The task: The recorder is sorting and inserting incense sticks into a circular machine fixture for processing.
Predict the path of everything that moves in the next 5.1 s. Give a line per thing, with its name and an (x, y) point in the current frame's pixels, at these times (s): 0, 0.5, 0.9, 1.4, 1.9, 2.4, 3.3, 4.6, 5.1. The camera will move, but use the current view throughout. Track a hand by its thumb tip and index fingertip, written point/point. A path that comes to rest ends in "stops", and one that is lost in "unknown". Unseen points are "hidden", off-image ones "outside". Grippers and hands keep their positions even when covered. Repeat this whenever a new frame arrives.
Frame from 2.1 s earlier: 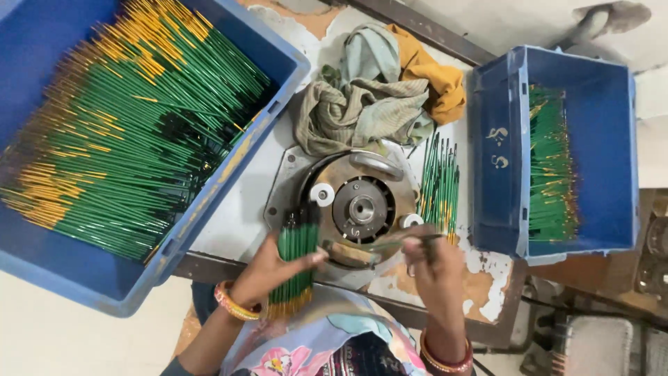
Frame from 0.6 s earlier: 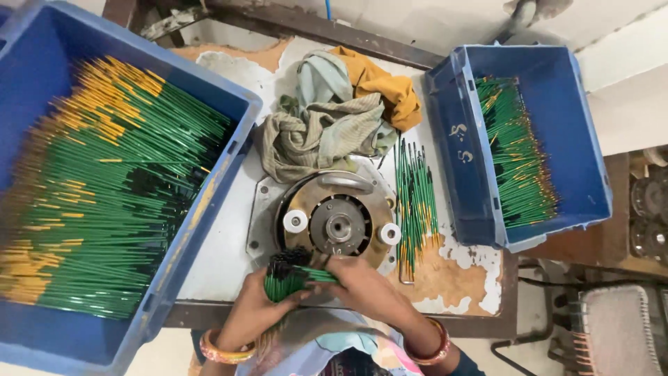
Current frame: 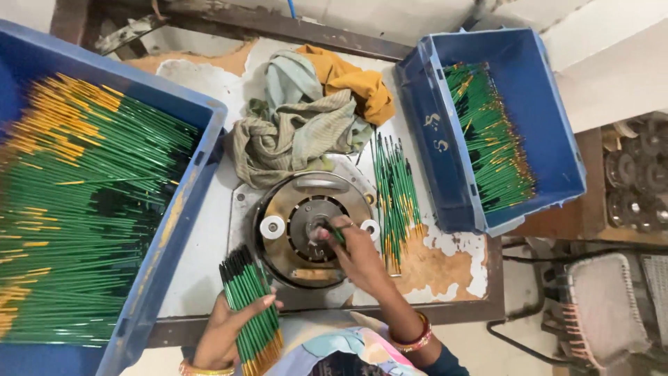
bundle of green sticks with yellow and black ends: (252, 311) (255, 312) (258, 312) (258, 305) (266, 288) (256, 308) (261, 310) (229, 305) (236, 303)
small bunch of green sticks: (336, 233) (323, 235) (324, 259) (332, 232) (366, 247) (334, 226) (347, 241) (310, 249) (310, 246)
left hand: (264, 300)/(260, 289) (272, 292)/(271, 282) (276, 302)/(269, 289) (260, 289)/(264, 280) (290, 293)/(285, 274) (270, 298)/(271, 280) (277, 294)/(275, 283) (244, 294)/(244, 286) unknown
right hand: (331, 243)/(328, 230) (344, 242)/(335, 220) (323, 261)/(322, 234) (337, 246)/(332, 227) (335, 262)/(336, 256) (331, 235)/(325, 221) (335, 251)/(330, 227) (337, 253)/(330, 237) (387, 265)/(387, 244)

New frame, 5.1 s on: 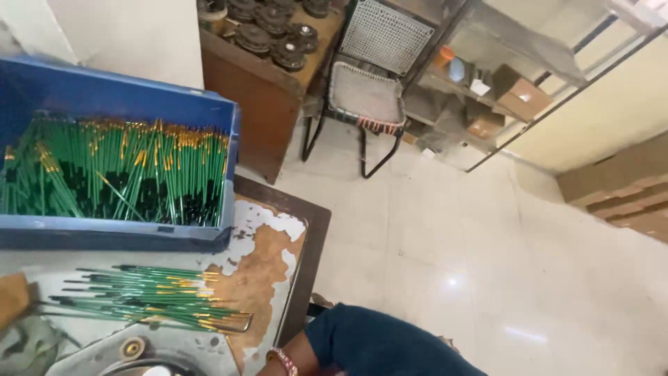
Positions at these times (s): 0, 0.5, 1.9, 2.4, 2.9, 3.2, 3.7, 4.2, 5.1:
right hand: (192, 352)/(167, 345) outside outside outside outside outside outside outside outside

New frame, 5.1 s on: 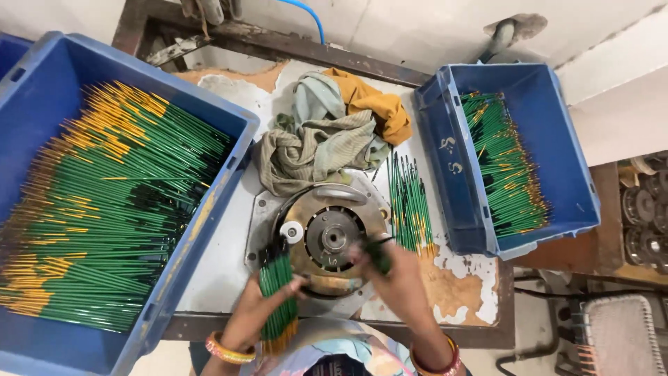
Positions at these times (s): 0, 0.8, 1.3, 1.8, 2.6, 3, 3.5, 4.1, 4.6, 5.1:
bundle of green sticks with yellow and black ends: (277, 297) (278, 302) (269, 313) (276, 306) (277, 303) (271, 306) (273, 304) (279, 301) (273, 308) (273, 302)
small bunch of green sticks: (377, 256) (369, 273) (346, 248) (346, 245) (349, 243) (350, 247) (339, 250) (360, 278) (346, 250) (343, 248)
left hand: (300, 288)/(301, 282) (302, 296)/(302, 285) (285, 301)/(281, 293) (287, 287)/(290, 284) (293, 290)/(291, 282) (288, 302)/(287, 288) (287, 293)/(285, 282) (301, 295)/(298, 284) (288, 302)/(286, 291) (288, 289)/(285, 279)
right hand: (345, 264)/(349, 248) (346, 276)/(351, 268) (345, 257)/(341, 241) (362, 256)/(357, 235) (356, 252)/(359, 237) (344, 261)/(346, 237) (355, 255)/(353, 234) (350, 285)/(347, 267) (342, 262)/(344, 243) (357, 257)/(355, 233)

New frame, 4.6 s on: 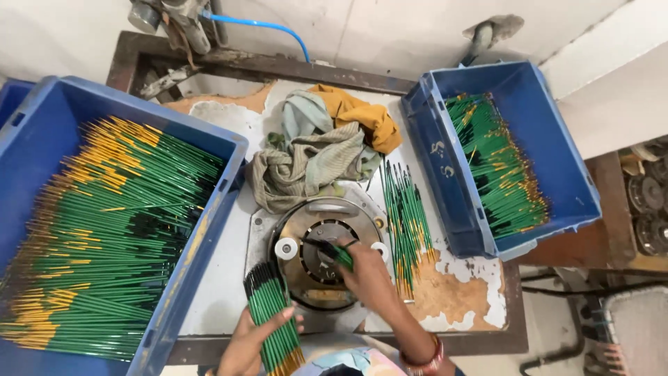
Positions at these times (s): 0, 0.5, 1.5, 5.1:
bundle of green sticks with yellow and black ends: (272, 319) (273, 312) (286, 324) hidden
small bunch of green sticks: (340, 255) (337, 253) (338, 271) hidden
left hand: (287, 311)/(285, 300) (286, 299)/(284, 289) (307, 321)/(305, 306) (109, 261)/(113, 246)
right hand: (337, 267)/(337, 249) (352, 261)/(347, 237) (317, 286)/(327, 284) unknown

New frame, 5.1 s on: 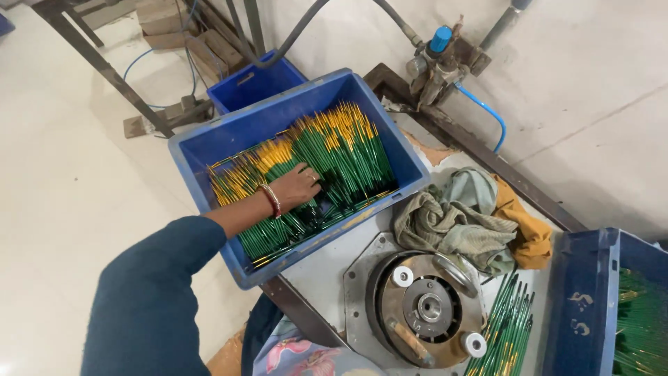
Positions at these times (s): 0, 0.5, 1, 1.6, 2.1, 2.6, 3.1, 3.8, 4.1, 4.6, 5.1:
bundle of green sticks with yellow and black ends: (288, 175) (269, 174) (305, 131) (394, 350) (393, 341) (363, 327) (382, 323) (363, 326) (391, 325) (359, 315) (389, 316)
small bunch of green sticks: hidden hidden hidden hidden hidden (493, 338) (503, 353) (474, 318) (428, 338) (465, 314) (497, 365)
left hand: (302, 190)/(311, 183) (283, 186)/(294, 175) (315, 108)/(307, 104) (413, 343)/(422, 326) (412, 346)/(415, 324) (382, 309)/(380, 300) (404, 324)/(403, 295) (381, 320)/(378, 306) (408, 339)/(422, 310) (379, 310)/(375, 293) (413, 319)/(409, 287)

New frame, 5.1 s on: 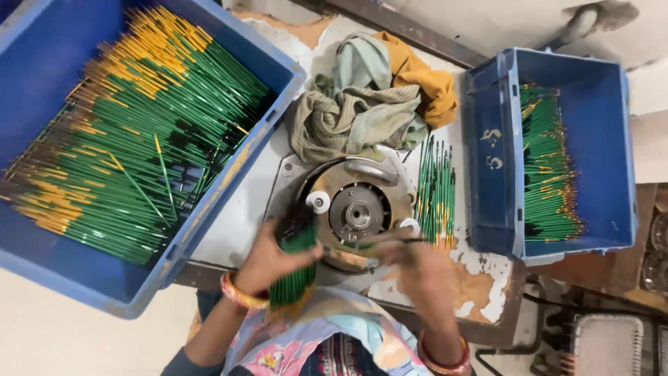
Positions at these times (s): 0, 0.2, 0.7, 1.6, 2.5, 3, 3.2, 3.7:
bundle of green sticks with yellow and black ends: (294, 263) (276, 278) (306, 260) (296, 268) (288, 261) (288, 275) (293, 271) (278, 274)
small bunch of green sticks: (405, 254) (366, 216) (340, 252) (369, 252) (391, 221) (370, 243) (361, 249) (361, 220)
left hand: (317, 254)/(306, 223) (290, 244)/(290, 237) (323, 268)/(324, 237) (320, 270)/(325, 237) (312, 253)/(305, 234) (306, 267)/(301, 243) (318, 269)/(313, 233) (293, 267)/(290, 252)
right hand: (380, 255)/(375, 247) (376, 227)/(377, 213) (351, 261)/(353, 247) (360, 260)/(366, 247) (382, 243)/(383, 224) (357, 242)/(354, 230) (350, 258)/(356, 244) (361, 233)/(360, 215)

